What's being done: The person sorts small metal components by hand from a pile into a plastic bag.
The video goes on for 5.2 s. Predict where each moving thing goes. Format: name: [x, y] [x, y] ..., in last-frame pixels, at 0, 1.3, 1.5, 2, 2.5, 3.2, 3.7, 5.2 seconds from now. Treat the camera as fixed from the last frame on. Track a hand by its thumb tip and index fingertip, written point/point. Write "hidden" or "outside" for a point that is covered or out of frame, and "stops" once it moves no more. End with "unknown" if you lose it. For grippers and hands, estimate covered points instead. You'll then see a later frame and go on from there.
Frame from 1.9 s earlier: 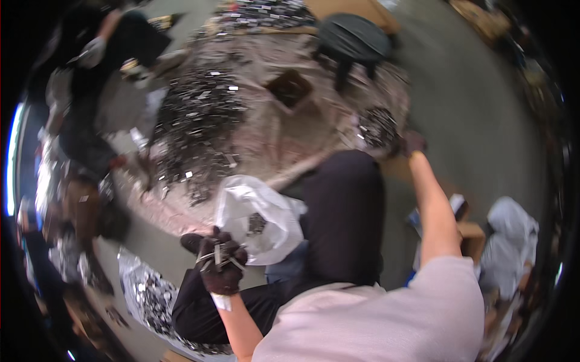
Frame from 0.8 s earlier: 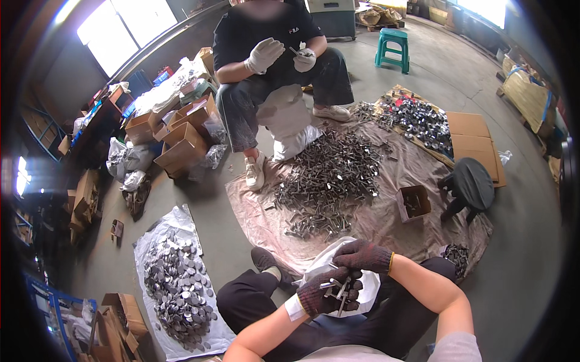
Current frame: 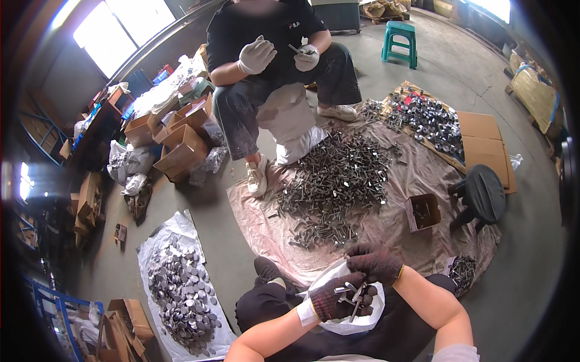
handful of metal T-bolts: [352, 297] [344, 265] [348, 267] [336, 272] [337, 274] [327, 276] [322, 282] [327, 294]
single steel T-bolt: hidden hidden hidden hidden hidden [315, 116] [358, 258] [361, 284]
left hand: [360, 273]/[375, 278] [329, 245]/[352, 241] [334, 246]/[356, 242] [325, 252]/[352, 248] [321, 254]/[344, 247] [309, 255]/[332, 251] [305, 263]/[328, 259] [311, 271]/[336, 270]
right hand: [348, 265]/[345, 260] [371, 235]/[373, 227] [370, 243]/[374, 233] [351, 273]/[347, 268] [353, 265]/[350, 256] [310, 127]/[313, 115] [361, 270]/[359, 255] [365, 296]/[368, 282]

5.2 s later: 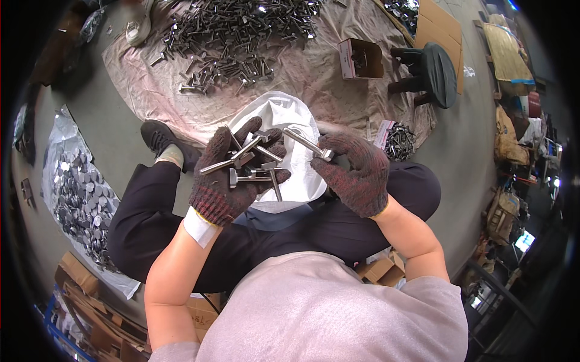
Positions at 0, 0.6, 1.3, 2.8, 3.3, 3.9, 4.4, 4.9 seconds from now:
handful of metal T-bolts: [249, 163] [250, 163] [251, 163] [250, 167] [239, 168] [236, 157] stops
single steel T-bolt: [308, 144] [313, 143] [343, 112] [320, 139] [464, 114] [489, 172] stops
right hand: [315, 165]/[320, 142] [315, 163]/[325, 146] [363, 128]/[338, 128] [334, 154]/[337, 133] [465, 128]/[474, 120] [483, 183]/[494, 181] [482, 181]/[493, 180] [482, 183]/[496, 185]

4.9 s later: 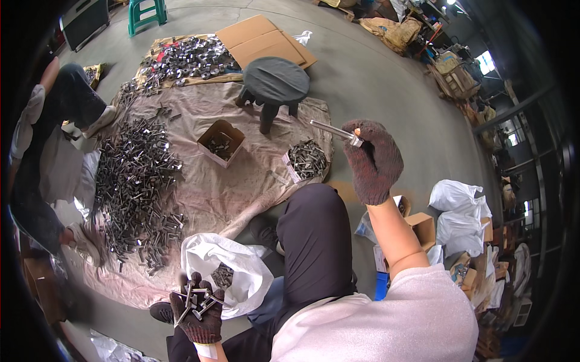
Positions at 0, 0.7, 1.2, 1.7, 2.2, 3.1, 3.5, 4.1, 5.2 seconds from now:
handful of metal T-bolts: [197, 302] [199, 299] [197, 300] [199, 300] [201, 299] [199, 302] [166, 305] [171, 305] [193, 292]
single steel T-bolt: [336, 132] [290, 175] [278, 204] [276, 203] [276, 201] [259, 198] hidden hidden hidden
left hand: [171, 295]/[181, 274] [171, 294]/[182, 274] [170, 296]/[181, 275] [170, 296]/[183, 275] [170, 297]/[184, 274] [169, 299]/[183, 277] [141, 307]/[145, 281] [147, 308]/[153, 281] [170, 308]/[166, 277]
right hand: [345, 144]/[355, 129] [313, 177]/[307, 158] [289, 188]/[268, 183] [281, 188]/[262, 193] [271, 195]/[261, 199] [261, 197]/[253, 211] [225, 256]/[224, 246] [210, 213]/[207, 206] [221, 284]/[203, 268]

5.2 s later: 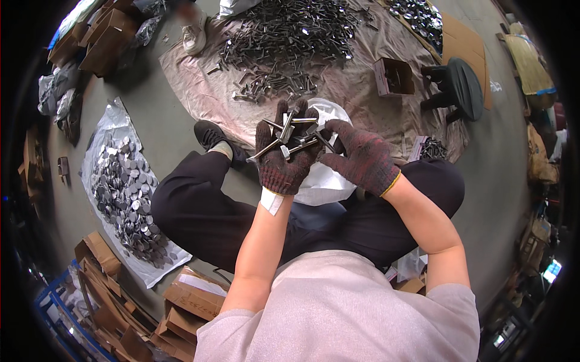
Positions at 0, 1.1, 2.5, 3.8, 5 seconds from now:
handful of metal T-bolts: [294, 135] [290, 153] [297, 160] [292, 162] [304, 167]
left hand: [256, 124]/[284, 101] [250, 136]/[281, 109] [255, 142]/[294, 113] [252, 148]/[287, 118] [264, 148]/[305, 129]
right hand: [328, 155]/[331, 128] [329, 153]/[325, 141] [338, 154]/[332, 144] [329, 159]/[338, 145] [343, 150]/[342, 144]

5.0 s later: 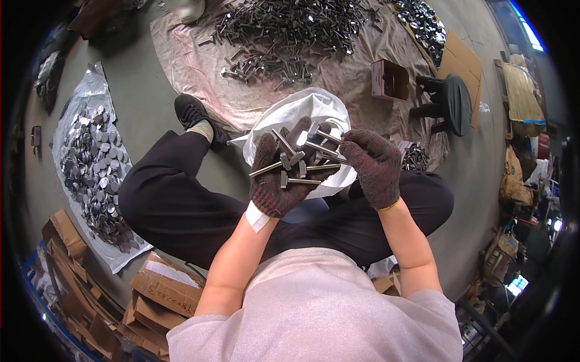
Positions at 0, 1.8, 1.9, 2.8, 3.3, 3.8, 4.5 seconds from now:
handful of metal T-bolts: [302, 158] [311, 136] [312, 136] [312, 139] [313, 141] [314, 143] [327, 150]
single steel T-bolt: hidden [291, 122] [291, 122] [292, 126] [294, 128] [294, 131] [289, 141]
left hand: [262, 133]/[307, 118] [271, 127]/[279, 123] [273, 129]/[280, 125] [274, 135]/[278, 133] [275, 137]/[279, 136] [276, 140]/[281, 139] [270, 138]/[276, 138]
right hand: [346, 147]/[345, 139] [351, 114]/[307, 102] [351, 115]/[307, 103] [350, 115]/[304, 109] [349, 117]/[305, 112] [350, 119]/[307, 115] [343, 125]/[315, 123]

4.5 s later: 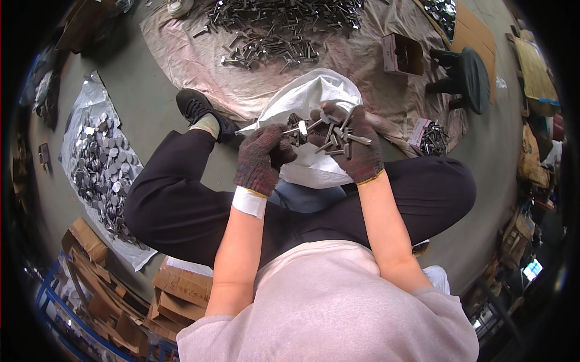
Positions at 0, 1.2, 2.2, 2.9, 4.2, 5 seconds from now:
handful of metal T-bolts: [338, 136] [491, 160] hidden hidden hidden hidden
left hand: [274, 128]/[282, 127] [330, 109]/[321, 87] [269, 117]/[262, 108] [275, 116]/[272, 107] [273, 61]/[277, 37] [282, 37]/[278, 34]
right hand: [353, 108]/[323, 108] [497, 160]/[490, 156] [451, 151]/[451, 152] [362, 72]/[358, 66] [382, 103]/[380, 83] [377, 104]/[376, 83]

